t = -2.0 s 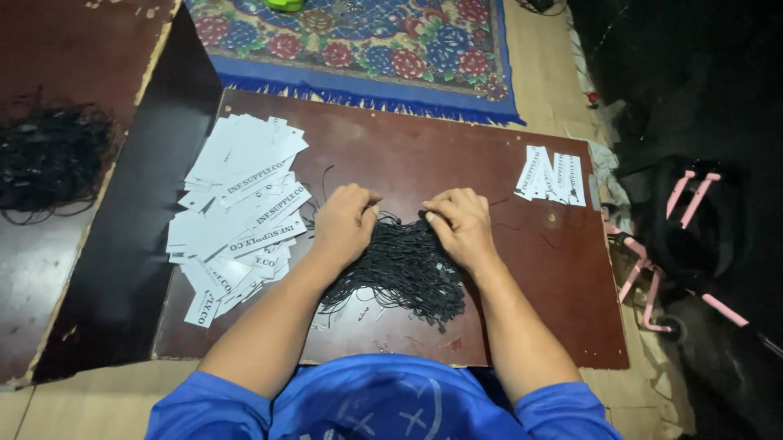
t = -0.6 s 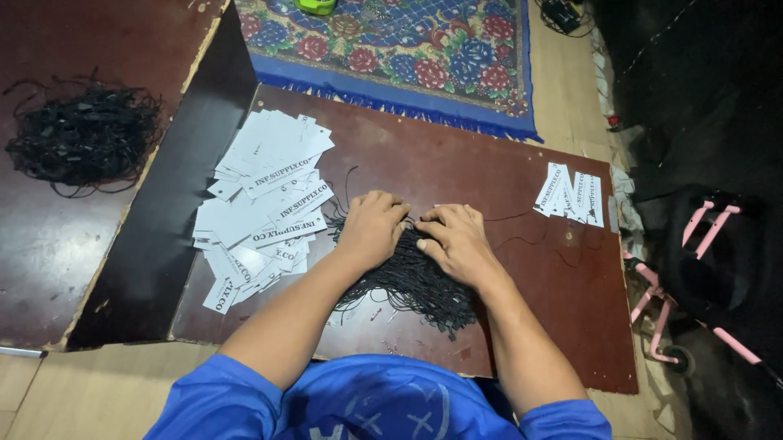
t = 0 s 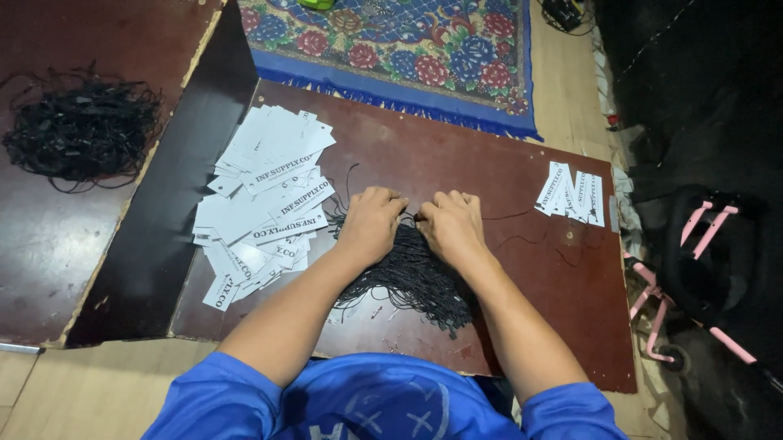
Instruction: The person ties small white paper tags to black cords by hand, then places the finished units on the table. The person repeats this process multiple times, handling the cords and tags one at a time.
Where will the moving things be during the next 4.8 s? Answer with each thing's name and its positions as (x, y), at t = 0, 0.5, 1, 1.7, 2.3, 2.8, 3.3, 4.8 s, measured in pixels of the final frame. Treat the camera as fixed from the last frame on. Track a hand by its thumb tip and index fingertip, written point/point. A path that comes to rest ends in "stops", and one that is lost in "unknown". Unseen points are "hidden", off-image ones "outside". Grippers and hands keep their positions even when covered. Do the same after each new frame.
black cord: (414, 216) (416, 209) (426, 211) (418, 201) (421, 215) (425, 222) (432, 217) (435, 215)
left hand: (395, 217)/(405, 205) (399, 220)/(405, 206) (399, 212)/(392, 211) (367, 189)/(361, 190) (413, 224)/(423, 201) (416, 228)/(433, 204) (373, 180)/(376, 165) (309, 154)/(313, 154)
right hand: (422, 228)/(428, 222) (428, 210)/(430, 207) (457, 210)/(457, 202) (466, 214)/(466, 207) (422, 233)/(423, 221) (421, 232)/(425, 235) (448, 215)/(449, 214) (447, 216)/(448, 218)

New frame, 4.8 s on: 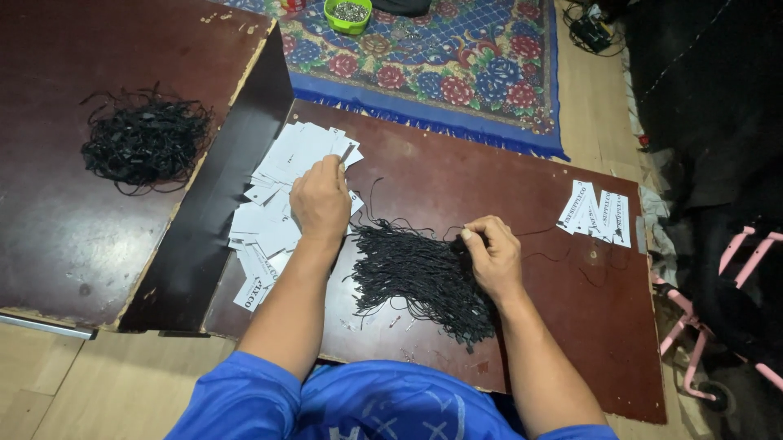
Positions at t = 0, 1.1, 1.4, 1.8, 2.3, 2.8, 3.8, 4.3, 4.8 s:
white printed paper tag: (346, 155) (402, 202) (414, 219) (417, 220) (420, 228) (433, 210) (449, 221) (432, 215) (429, 232)
left hand: (335, 167)/(339, 167) (401, 208)/(406, 201) (408, 221)/(421, 192) (416, 217)/(423, 203) (417, 214)/(429, 196) (434, 199)/(445, 180) (444, 230)/(450, 198) (428, 205)/(421, 175) (433, 209)/(437, 199)

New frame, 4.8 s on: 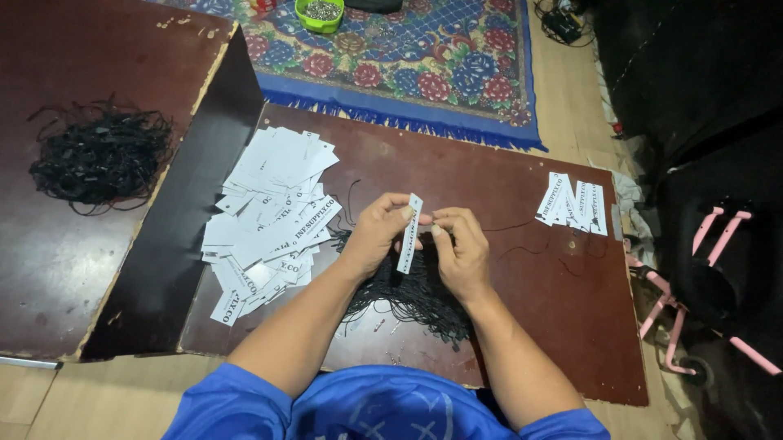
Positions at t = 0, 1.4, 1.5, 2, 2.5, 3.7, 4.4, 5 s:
black cord: (431, 222) hidden hidden hidden hidden (416, 239) (423, 212) (432, 217)
white printed paper tag: (410, 233) (407, 258) (405, 259) (407, 261) (406, 264) (417, 218) (463, 180) (462, 179)
left hand: (413, 209)/(417, 199) (421, 229)/(425, 230) (420, 229)/(423, 232) (419, 227)/(418, 234) (415, 224)/(415, 232) (399, 213)/(400, 214) (378, 192)/(376, 193) (402, 223)/(397, 221)
right hand: (436, 224)/(433, 226) (428, 233)/(430, 238) (426, 235)/(428, 240) (425, 236)/(427, 237) (423, 238)/(420, 227) (431, 232)/(437, 233) (471, 212)/(475, 209) (473, 210)/(477, 207)

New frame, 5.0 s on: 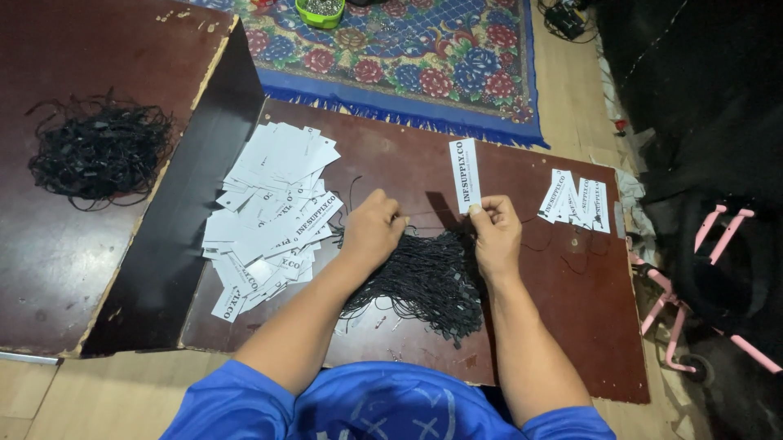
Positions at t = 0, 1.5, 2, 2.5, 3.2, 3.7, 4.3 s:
black cord: (434, 214) (492, 215) hidden hidden hidden hidden hidden
white printed paper tag: (465, 176) (517, 166) (622, 177) (587, 202) stops
left hand: (403, 220)/(399, 217) (437, 256)/(437, 253) (419, 222)/(424, 219) (391, 198)/(392, 192) (390, 208)/(396, 204) (401, 212)/(407, 204) (397, 216)/(395, 216)
right hand: (475, 207)/(479, 204) (512, 202)/(517, 198) (612, 215)/(617, 212) (536, 207)/(538, 202) (417, 228)/(423, 223) (426, 218)/(433, 224) (425, 224)/(432, 216)

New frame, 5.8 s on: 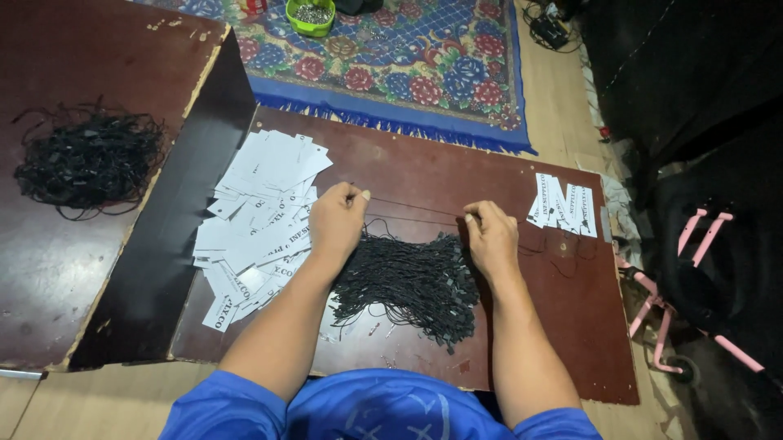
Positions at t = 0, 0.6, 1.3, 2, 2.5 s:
black cord: (416, 209) (418, 217) (418, 236) (425, 229) (427, 227)
left hand: (362, 198)/(362, 201) (380, 208)/(386, 200) (414, 235)/(423, 206) (314, 180)/(292, 172) (360, 196)/(359, 194)
right hand: (468, 217)/(465, 212) (461, 221)/(457, 216) (415, 241)/(416, 243) (429, 227)/(428, 229) (431, 225)/(429, 225)

